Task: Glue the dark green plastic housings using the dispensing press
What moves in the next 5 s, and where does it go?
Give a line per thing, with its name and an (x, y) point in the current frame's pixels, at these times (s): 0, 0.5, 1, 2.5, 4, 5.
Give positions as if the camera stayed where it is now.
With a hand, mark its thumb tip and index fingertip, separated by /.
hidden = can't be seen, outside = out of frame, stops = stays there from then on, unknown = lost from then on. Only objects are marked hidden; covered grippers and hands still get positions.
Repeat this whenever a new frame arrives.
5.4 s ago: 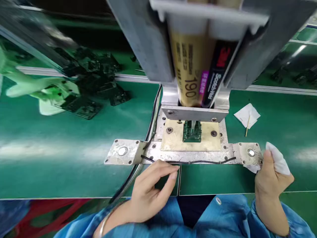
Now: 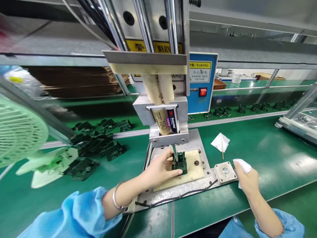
white wiping cloth: (243, 167) (233, 166) (235, 168) (232, 163) (244, 168) (238, 170)
right hand: (235, 162)/(234, 162) (222, 163)/(223, 161) (224, 165)/(225, 164) (223, 161)/(224, 159) (232, 167)/(237, 165) (225, 167)/(229, 166)

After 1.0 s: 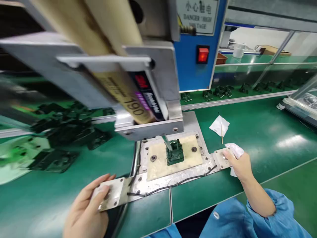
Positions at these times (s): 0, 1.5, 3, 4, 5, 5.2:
white wiping cloth: (235, 153) (232, 148) (242, 152) (237, 154) (247, 155) (234, 203)
dark green plastic housing: (174, 152) (174, 152) (174, 152) (174, 152) (159, 229) outside
right hand: (224, 151)/(224, 148) (223, 146)/(223, 144) (231, 152)/(235, 148) (224, 152)/(227, 151) (240, 153)/(238, 151) (236, 220)/(226, 202)

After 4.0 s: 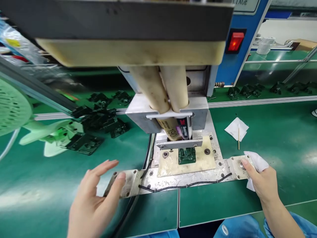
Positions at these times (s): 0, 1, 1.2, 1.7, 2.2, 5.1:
white wiping cloth: (256, 163) (270, 167) (256, 226) outside outside (263, 167)
dark green plastic housing: (187, 155) (168, 234) outside outside outside hidden
left hand: (128, 172)/(122, 161) (175, 195)/(195, 203) outside outside outside unknown
right hand: (241, 159)/(243, 157) (261, 164)/(257, 160) outside/(243, 219) unknown

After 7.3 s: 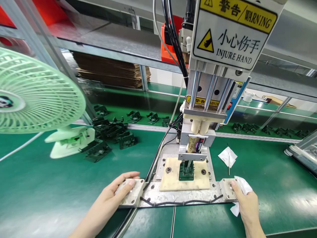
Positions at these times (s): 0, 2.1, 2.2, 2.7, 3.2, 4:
white wiping cloth: (243, 187) (214, 221) (217, 221) (218, 209) (240, 202) (262, 194)
dark green plastic housing: (186, 171) (186, 171) (186, 171) (186, 171) (186, 171) (187, 187)
left hand: (136, 177)/(138, 174) outside/(209, 234) outside/(210, 236) outside/(213, 232) (180, 190)/(184, 175) (188, 175)/(186, 176)
right hand: (232, 180)/(233, 182) outside/(200, 216) outside/(201, 218) (228, 226)/(215, 220) unknown

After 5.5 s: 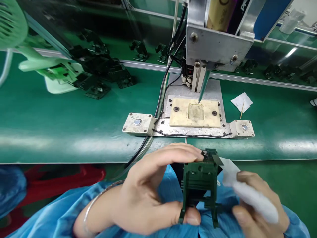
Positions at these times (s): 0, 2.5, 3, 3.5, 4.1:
white wiping cloth: (250, 194) hidden (254, 132) stops

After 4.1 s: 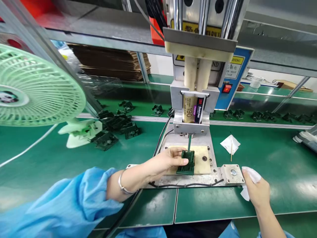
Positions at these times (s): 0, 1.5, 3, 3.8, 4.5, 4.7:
white wiping cloth: (251, 176) (247, 174) (243, 173) (245, 174) stops
dark green plastic housing: hidden hidden (149, 127) (146, 129) (143, 127) (136, 126)
left hand: (191, 162)/(190, 153) (138, 165)/(144, 161) (153, 131)/(152, 126) (153, 145)/(151, 146) (158, 133)/(153, 122) (152, 131)/(145, 123)
right hand: (242, 170)/(243, 170) (237, 169)/(240, 175) (235, 169)/(236, 171) (235, 168)/(235, 168) (237, 169)/(238, 169) (237, 169)/(238, 169)

